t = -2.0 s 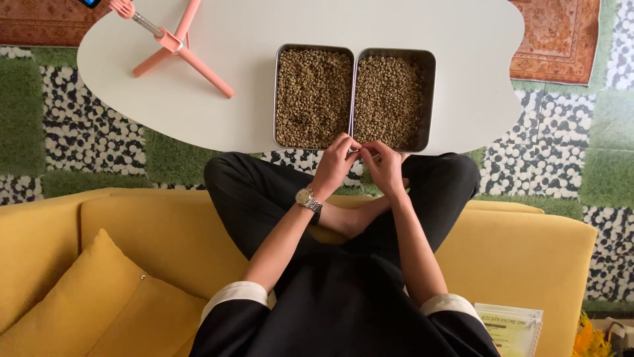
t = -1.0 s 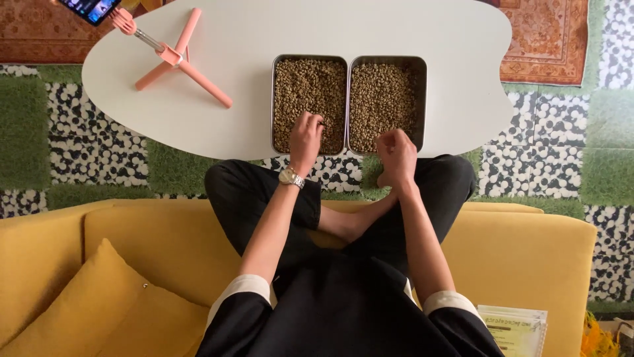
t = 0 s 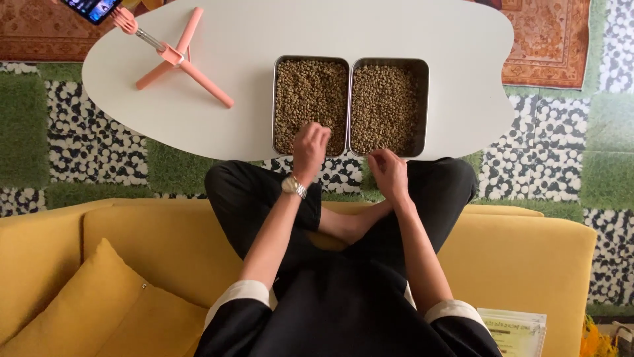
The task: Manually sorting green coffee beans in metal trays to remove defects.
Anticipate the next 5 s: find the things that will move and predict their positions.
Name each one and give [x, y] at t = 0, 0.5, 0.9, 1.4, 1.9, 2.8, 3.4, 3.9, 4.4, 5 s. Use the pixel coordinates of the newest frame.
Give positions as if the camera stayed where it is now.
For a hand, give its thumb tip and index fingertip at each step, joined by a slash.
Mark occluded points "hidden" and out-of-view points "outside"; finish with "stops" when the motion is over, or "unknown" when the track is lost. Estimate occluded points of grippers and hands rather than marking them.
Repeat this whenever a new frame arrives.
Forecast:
green coffee beans: [326, 132] [351, 170] [344, 180] [345, 169] hidden hidden hidden hidden hidden hidden
green coffee bean: hidden hidden hidden hidden hidden [359, 149] [372, 145] hidden hidden hidden
left hand: [330, 130]/[328, 133] [350, 170]/[349, 171] [350, 180]/[347, 179] [353, 168]/[344, 168] [306, 106]/[305, 99] [356, 145]/[351, 150] [348, 133]/[347, 130] [309, 107]/[311, 106] [310, 106]/[311, 105] [357, 149]/[357, 153]
right hand: [368, 157]/[370, 156] [352, 170]/[353, 170] [378, 144]/[394, 131] [349, 169]/[350, 167] [388, 148]/[394, 149] [366, 152]/[362, 151] [371, 145]/[373, 146] [386, 156]/[392, 157] [383, 167]/[387, 169] [366, 153]/[363, 152]

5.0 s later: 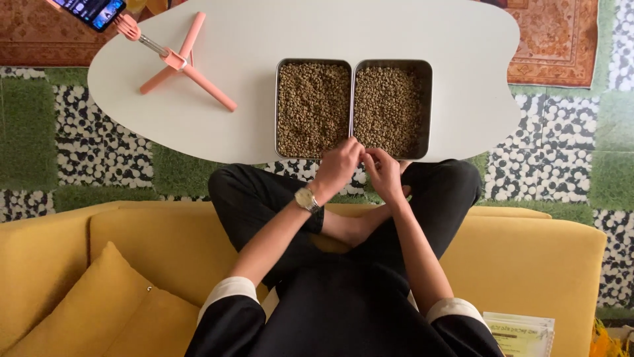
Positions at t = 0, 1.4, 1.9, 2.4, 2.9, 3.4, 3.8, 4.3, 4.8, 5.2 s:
green coffee beans: hidden hidden hidden hidden hidden [344, 137] [353, 147] hidden hidden hidden
left hand: [357, 151]/[357, 155] [301, 109]/[302, 113] [309, 104]/[308, 100] [305, 104]/[305, 101] [327, 118]/[327, 104] [347, 149]/[346, 136] [355, 155]/[347, 146] [312, 127]/[311, 125] [325, 124]/[329, 121] [323, 124]/[328, 124]
right hand: [365, 155]/[362, 154] [385, 149]/[389, 140] [381, 138]/[382, 136] [377, 135]/[380, 137] [370, 137]/[371, 135] [341, 147]/[344, 147] [356, 149]/[361, 151] [379, 137]/[386, 135] [434, 157]/[439, 156] [434, 156]/[439, 156]

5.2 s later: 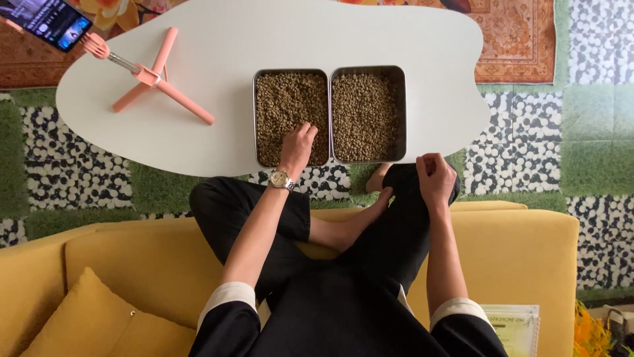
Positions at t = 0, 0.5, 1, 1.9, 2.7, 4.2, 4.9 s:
green coffee bean: hidden [310, 147] [333, 163] hidden hidden hidden hidden
left hand: [310, 133]/[314, 133] [313, 150]/[312, 149] [334, 167]/[334, 164] [320, 141]/[316, 143] [345, 162]/[339, 161] [341, 159]/[332, 161] [313, 151]/[309, 152]
right hand: [418, 160]/[423, 160] [385, 159]/[388, 158] [331, 171]/[333, 168] [357, 155]/[364, 155] [343, 162]/[346, 159] [337, 160]/[339, 157] [360, 148]/[365, 146]

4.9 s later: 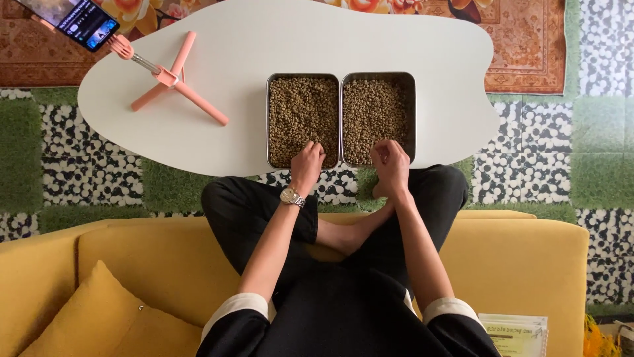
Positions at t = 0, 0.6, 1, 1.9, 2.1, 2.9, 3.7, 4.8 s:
left hand: [323, 154]/[319, 155] [347, 169]/[340, 169] [316, 145]/[312, 141] [345, 158]/[341, 159] [350, 166]/[343, 165] [306, 113]/[297, 91] [307, 139]/[304, 128] [306, 137]/[306, 136]
right hand: [371, 151]/[375, 149] [342, 169]/[344, 170] [363, 152]/[375, 142] [349, 160]/[348, 160] [348, 166]/[348, 165] [391, 163]/[397, 157] [429, 172]/[432, 170] [426, 171]/[430, 171]

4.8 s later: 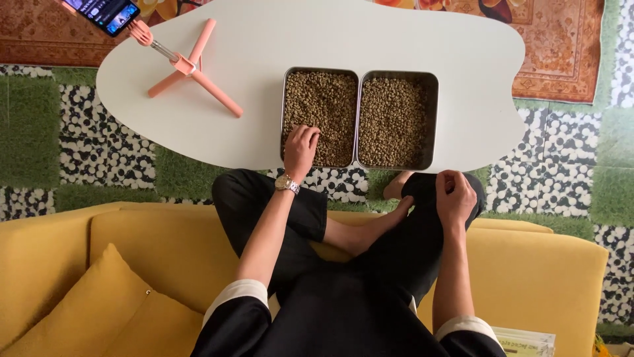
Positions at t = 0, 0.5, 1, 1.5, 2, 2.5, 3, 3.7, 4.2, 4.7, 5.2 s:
green coffee beans: hidden hidden hidden hidden [317, 131] [345, 155] [354, 171] [334, 196] [336, 196] [350, 181] hidden
left hand: [318, 133]/[318, 132] [320, 133]/[319, 132] [320, 135]/[317, 135] [321, 136]/[317, 133] [321, 133]/[318, 131] [348, 153]/[347, 152] [350, 174]/[355, 172] [342, 196]/[339, 195] [343, 202]/[339, 198] [335, 181]/[331, 179] [304, 146]/[302, 139]
right hand: [439, 176]/[443, 175] [440, 175]/[443, 176] [440, 175]/[443, 175] [439, 175]/[443, 175] [440, 174]/[442, 174] [374, 164]/[365, 165] [357, 171]/[346, 174] [378, 158]/[378, 164] [334, 199]/[339, 198] [352, 181]/[357, 181] [385, 156]/[398, 159]

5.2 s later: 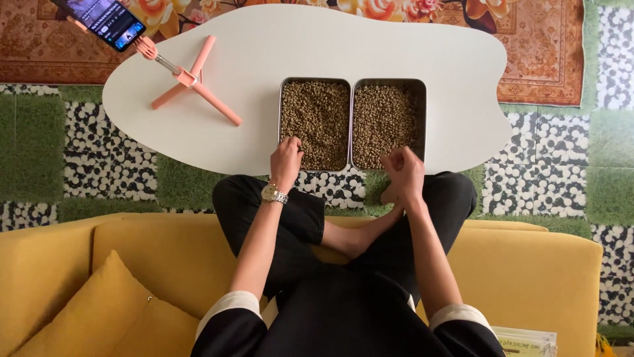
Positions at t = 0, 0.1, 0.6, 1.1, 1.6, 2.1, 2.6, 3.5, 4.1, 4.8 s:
green coffee beans: hidden hidden hidden hidden [310, 141] [354, 177] [356, 182] [352, 181] hidden hidden
left hand: [301, 152]/[299, 145] [303, 152]/[302, 145] [308, 150]/[306, 147] [311, 148]/[311, 147] [313, 147]/[313, 147] [353, 184]/[356, 180] [353, 190]/[356, 184] [350, 185]/[349, 179] [304, 151]/[301, 145] [308, 143]/[306, 143]
right hand: [380, 159]/[393, 160] [377, 167]/[388, 169] [368, 184]/[375, 185] [363, 188]/[371, 188] [362, 190]/[368, 190] [356, 183]/[356, 182] [363, 180]/[366, 180] [357, 182]/[359, 179] [411, 165]/[417, 166] [439, 173]/[445, 175]

